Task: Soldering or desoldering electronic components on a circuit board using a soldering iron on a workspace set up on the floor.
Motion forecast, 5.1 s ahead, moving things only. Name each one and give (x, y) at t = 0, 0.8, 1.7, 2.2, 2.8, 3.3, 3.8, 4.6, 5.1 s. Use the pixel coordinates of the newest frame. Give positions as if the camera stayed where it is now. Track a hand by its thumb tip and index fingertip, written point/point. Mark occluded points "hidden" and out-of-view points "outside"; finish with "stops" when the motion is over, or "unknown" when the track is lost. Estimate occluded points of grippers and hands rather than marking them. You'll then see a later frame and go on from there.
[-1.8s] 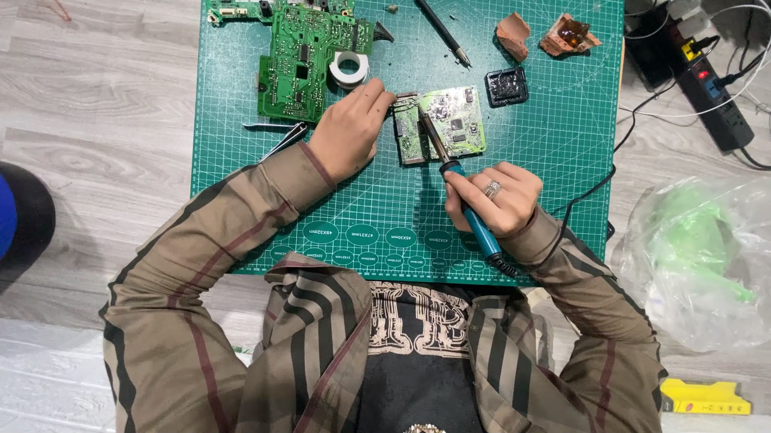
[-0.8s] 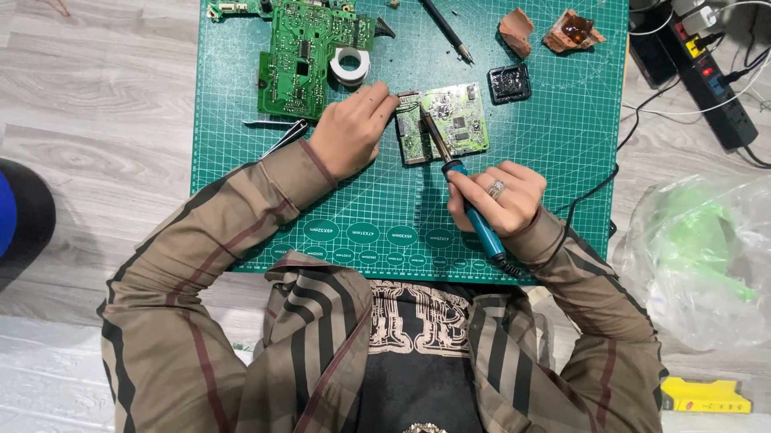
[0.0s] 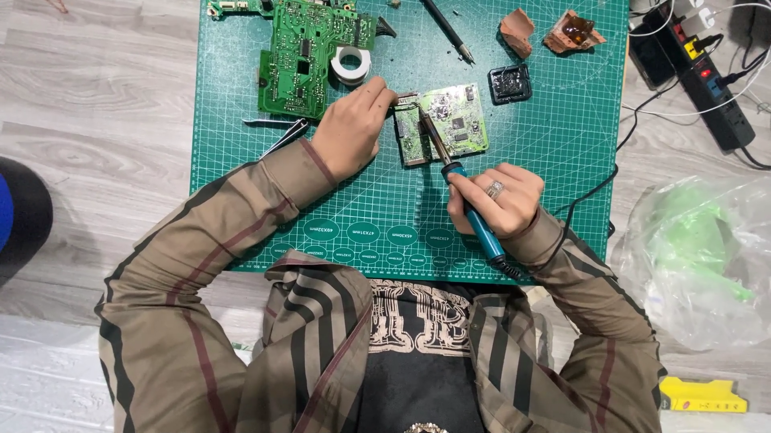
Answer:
teal-handled soldering iron: (460, 185) (459, 184) (456, 189) (458, 186) (479, 173) (512, 135) (505, 143) (487, 153) (485, 160)
curved black tweezers: (396, 102) (395, 103) (395, 103) (395, 104) (391, 100) (386, 92) (383, 90) (396, 100) (396, 100)
left hand: (372, 114)/(392, 95) (371, 114)/(391, 95) (373, 116)/(389, 97) (370, 119)/(390, 98) (375, 107)/(386, 96) (361, 99)/(380, 77) (362, 93)/(378, 73) (383, 109)/(391, 95) (380, 109)/(390, 95)
right hand: (457, 179)/(452, 175) (455, 178)/(450, 174) (453, 182)/(448, 177) (455, 179)/(449, 177) (481, 168)/(472, 163) (507, 137)/(506, 129) (502, 142)/(499, 135) (486, 150)/(484, 144) (484, 156)/(481, 149)

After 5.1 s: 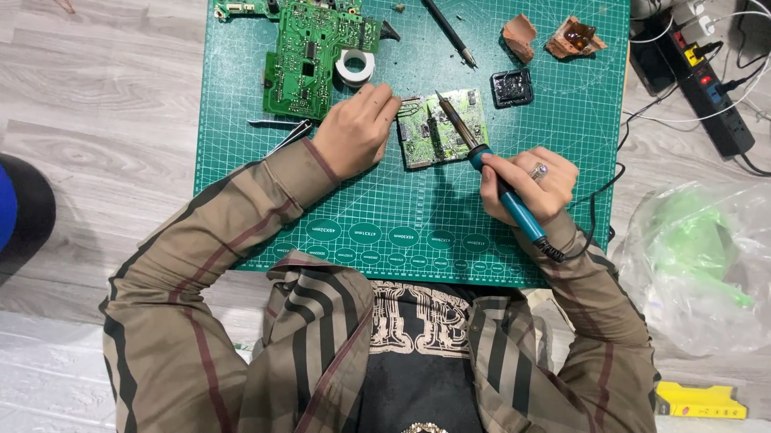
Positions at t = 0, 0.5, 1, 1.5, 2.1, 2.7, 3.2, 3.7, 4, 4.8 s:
teal-handled soldering iron: (488, 166) (477, 178) (470, 183) (466, 186) (465, 186) (464, 188) (459, 189) (447, 194) (446, 194) (453, 189)
right hand: (487, 161)/(485, 155) (477, 173)/(474, 168) (468, 181)/(464, 173) (462, 183)/(457, 174) (458, 184)/(454, 177) (460, 188)/(454, 178) (455, 190)/(450, 182) (441, 194)/(439, 188) (437, 194)/(438, 188) (450, 191)/(446, 181)

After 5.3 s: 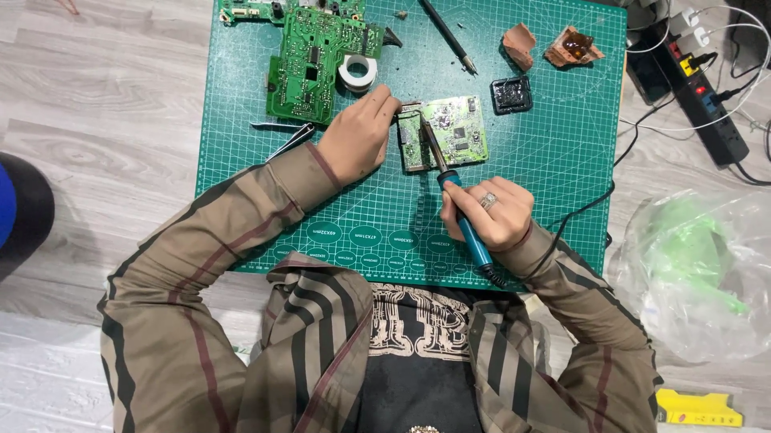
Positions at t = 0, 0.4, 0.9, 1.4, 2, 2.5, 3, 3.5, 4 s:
right hand: (450, 193)/(449, 184) (451, 193)/(449, 185) (453, 191)/(451, 184) (456, 189)/(453, 183) (453, 189)/(450, 183) (452, 189)/(448, 183) (453, 190)/(448, 184) (456, 191)/(452, 185) (467, 186)/(462, 179)

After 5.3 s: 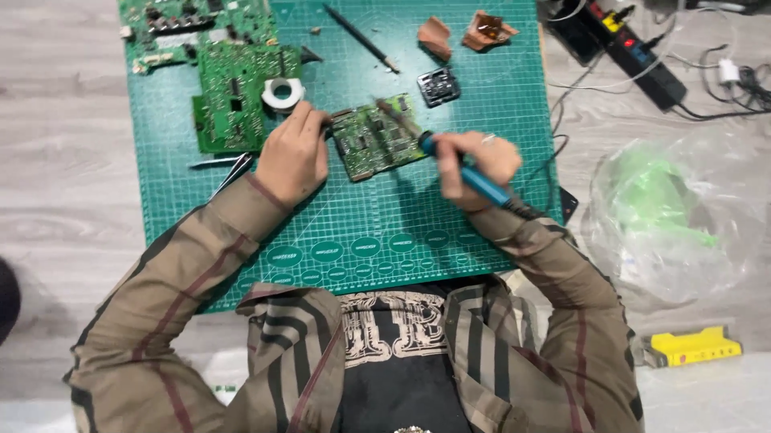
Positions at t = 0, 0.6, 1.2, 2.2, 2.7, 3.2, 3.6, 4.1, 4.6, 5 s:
teal-handled soldering iron: (442, 153) (448, 139) (451, 136) (445, 137) (438, 140) (440, 142) (439, 142) stops
left hand: (320, 131)/(329, 122) (319, 132)/(328, 119) (320, 131)/(329, 120) (311, 132)/(321, 111) (311, 131)/(320, 107) (314, 134)/(322, 115) stops
right hand: (443, 137)/(435, 137) (461, 120)/(445, 122) (465, 114)/(449, 120) (451, 121)/(444, 125) (444, 126)/(438, 129) stops

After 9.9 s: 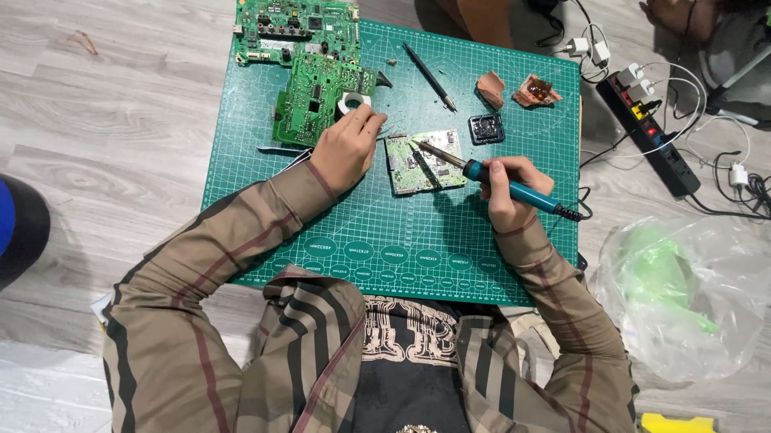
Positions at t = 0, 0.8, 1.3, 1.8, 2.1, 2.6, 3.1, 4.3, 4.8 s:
teal-handled soldering iron: (484, 174) (484, 174) (481, 173) (482, 172) (480, 172) (478, 172) (477, 170) (489, 166) (539, 134)
left hand: (377, 123)/(383, 116) (376, 121)/(383, 113) (383, 140)/(385, 131) (382, 139)/(380, 133) (381, 139)/(381, 133) (379, 135)/(381, 128) (377, 134)/(380, 126) (375, 126)/(384, 115) (374, 131)/(385, 112)
right hand: (499, 160)/(484, 166) (498, 160)/(484, 165) (495, 158)/(481, 163) (495, 157)/(481, 162) (493, 157)/(481, 162) (487, 158)/(477, 163) (487, 157)/(476, 160) (502, 153)/(490, 157) (573, 116)/(545, 123)

